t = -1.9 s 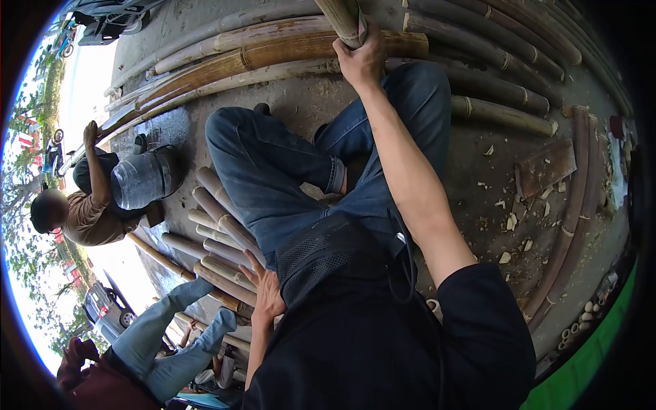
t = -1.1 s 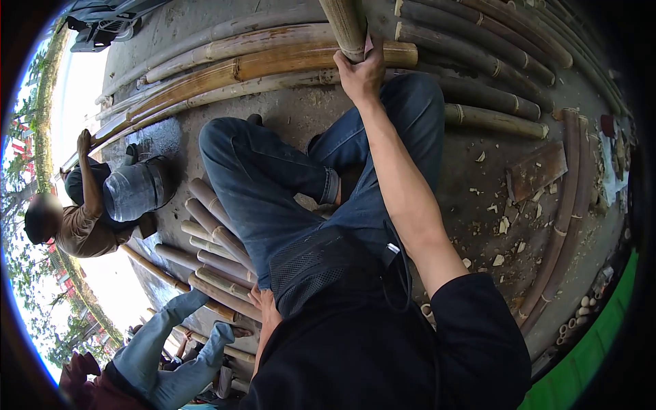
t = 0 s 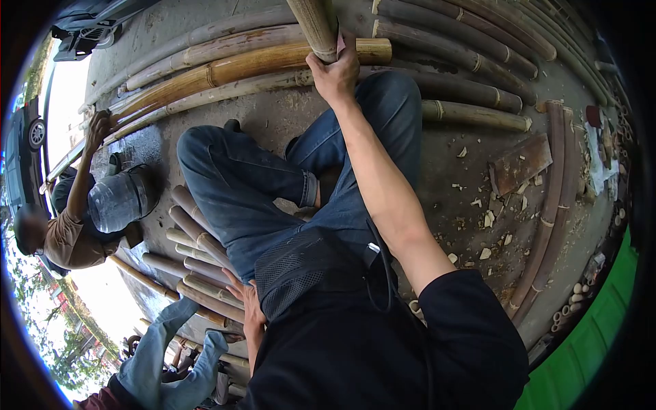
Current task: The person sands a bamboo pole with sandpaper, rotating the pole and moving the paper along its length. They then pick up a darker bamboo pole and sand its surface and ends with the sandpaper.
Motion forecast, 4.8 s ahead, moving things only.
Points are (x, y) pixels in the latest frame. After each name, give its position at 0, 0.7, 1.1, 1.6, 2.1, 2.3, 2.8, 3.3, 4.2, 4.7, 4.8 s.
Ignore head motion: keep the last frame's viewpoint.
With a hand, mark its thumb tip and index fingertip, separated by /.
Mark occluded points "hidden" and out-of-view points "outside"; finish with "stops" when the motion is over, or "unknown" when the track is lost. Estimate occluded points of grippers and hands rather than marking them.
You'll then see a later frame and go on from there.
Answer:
greenish bamboo pole: (317, 27) (321, 29) (318, 22) (320, 25) (321, 32) (322, 32) (327, 31) stops

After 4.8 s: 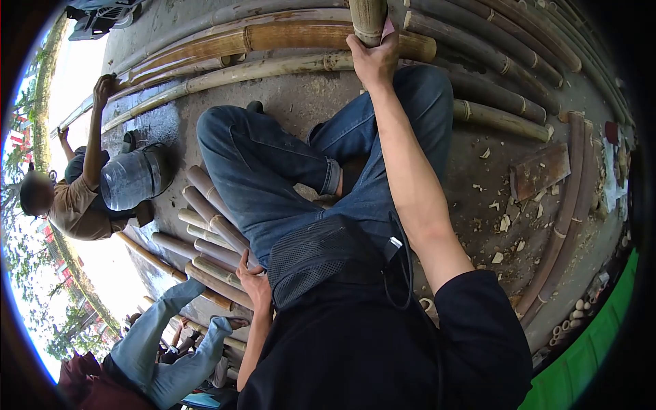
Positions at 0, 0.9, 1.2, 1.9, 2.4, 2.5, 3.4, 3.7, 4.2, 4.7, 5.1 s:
greenish bamboo pole: (368, 18) (370, 19) (372, 19) (377, 17) (377, 17) (376, 16) (379, 14) (380, 15) (380, 20) (382, 13) (385, 7)
sandpaper piece: (387, 29) (391, 29) (393, 29) (396, 27) (396, 30) (395, 29) (398, 29) (398, 31) (399, 29) (399, 32) (401, 34)
small black key bunch: hidden hidden hidden hidden hidden hidden hidden hidden (256, 346) (126, 328) (116, 367)
left hand: (273, 262)/(262, 262) (263, 277)/(266, 271) (263, 278)/(265, 275) (267, 266)/(262, 266) (263, 284)/(260, 281) (261, 285)/(259, 282) (258, 285)/(260, 295) (257, 293)/(259, 303) (259, 353)/(261, 362) (135, 343)/(141, 345) (111, 372)/(110, 367)
right hand: (348, 35)/(379, 18) (352, 35)/(382, 16) (352, 35)/(386, 15) (354, 33)/(389, 14) (353, 34)/(387, 15) (352, 32)/(386, 13) (357, 32)/(391, 14) stops

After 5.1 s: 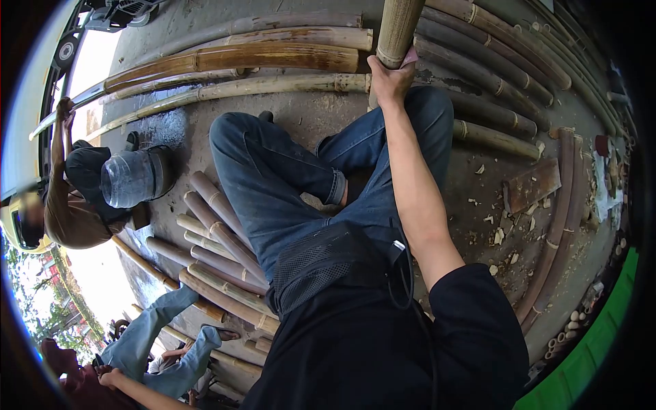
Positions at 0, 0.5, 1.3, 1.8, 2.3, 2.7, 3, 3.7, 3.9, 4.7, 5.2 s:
greenish bamboo pole: (398, 32) (400, 29) (377, 30) (252, 81) (233, 89) (219, 110) (215, 126) (308, 53) (304, 64) (273, 77) (272, 67)
sandpaper piece: (410, 56) (410, 59) (391, 67) (320, 115) (279, 100) (280, 114) (297, 121) (380, 89) (374, 100) (366, 92) (387, 112)
left hand: (95, 371)/(94, 366) (101, 384)/(99, 379) (84, 170)/(78, 117) (201, 50)/(193, 21) (142, 57)/(162, 34) (133, 103)/(124, 76) (112, 144)/(106, 117) (182, 6)/outside (182, 8)/outside (130, 63)/(124, 28) (137, 30)/(143, 19)
right hand: (369, 55)/(400, 41) (369, 57)/(395, 44) (352, 73)/(374, 56) (294, 127)/(304, 100) (260, 136)/(281, 81) (269, 144)/(280, 101) (285, 137)/(292, 111) (356, 100)/(370, 76) (350, 111)/(367, 89) (348, 109)/(375, 85) (360, 114)/(394, 103)

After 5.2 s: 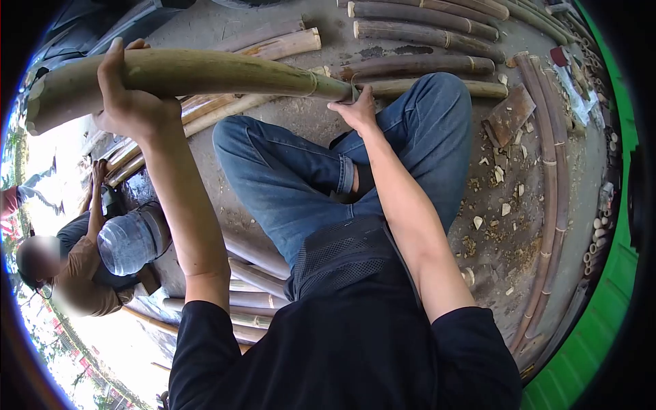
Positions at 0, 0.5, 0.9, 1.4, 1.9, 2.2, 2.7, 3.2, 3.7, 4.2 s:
greenish bamboo pole: (241, 75) (256, 69) (273, 33) (278, 39) (304, 32) (284, 55) (239, 70) (236, 36) (229, 30) (219, 35)
sandpaper piece: (355, 93) (333, 81) (333, 60) (334, 68) (350, 79) (334, 85) (289, 75) (307, 68) (279, 51) (287, 57)
left hand: (115, 50)/(116, 46) (117, 37)/(117, 37) (133, 11)/(127, 24) outside unknown
right hand: (331, 103)/(358, 84) (309, 94)/(334, 64) (313, 71)/(336, 50) (318, 81)/(334, 54) (328, 84)/(348, 65) (315, 97)/(335, 71) (279, 89)/(290, 59) (290, 79)/(303, 58) (266, 81)/(286, 40) (272, 80)/(294, 45)

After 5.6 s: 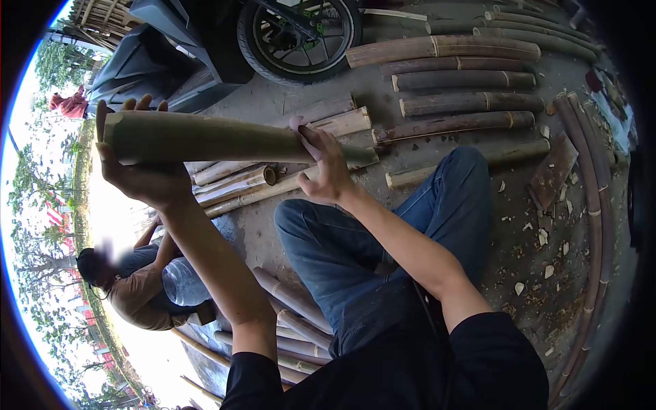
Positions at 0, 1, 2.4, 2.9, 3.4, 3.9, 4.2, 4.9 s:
greenish bamboo pole: (241, 140) (262, 124) (265, 123) (214, 120) (274, 117) (275, 113) (259, 133) (246, 148)
sandpaper piece: (304, 136) (342, 142) (184, 118) (232, 130) (240, 94) (233, 84) (336, 142) (316, 144)
left hand: (89, 156)/(110, 103) (129, 70)/(132, 41) (122, 79)/(126, 68) (123, 83)/(128, 72) (107, 83)/(131, 51) (91, 77)/(115, 53) (111, 107)/(112, 97) (114, 140)/(114, 135)
right hand: (298, 172)/(293, 123) (327, 171)/(336, 131) (184, 131)/(190, 93) (243, 142)/(225, 95) (138, 118)/(153, 53) (131, 94)/(150, 46) (339, 135)/(333, 135) (319, 136)/(315, 139)

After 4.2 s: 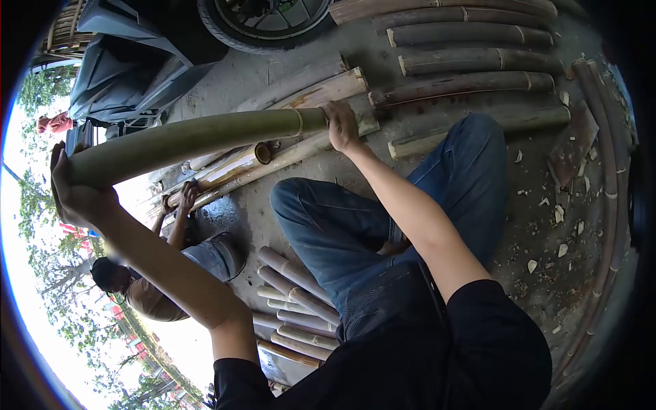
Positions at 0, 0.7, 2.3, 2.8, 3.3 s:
greenish bamboo pole: (226, 130) (218, 145) (274, 168) (284, 120) hidden
sandpaper piece: (325, 116) (303, 121) hidden hidden hidden
left hand: (62, 158)/(62, 143) (81, 179)/(81, 170) (237, 241)/(239, 227) (250, 236)/(251, 220) unknown
right hand: (328, 108)/(322, 108) (305, 112)/(301, 114) (242, 78)/(248, 66) (307, 84)/(316, 66) unknown

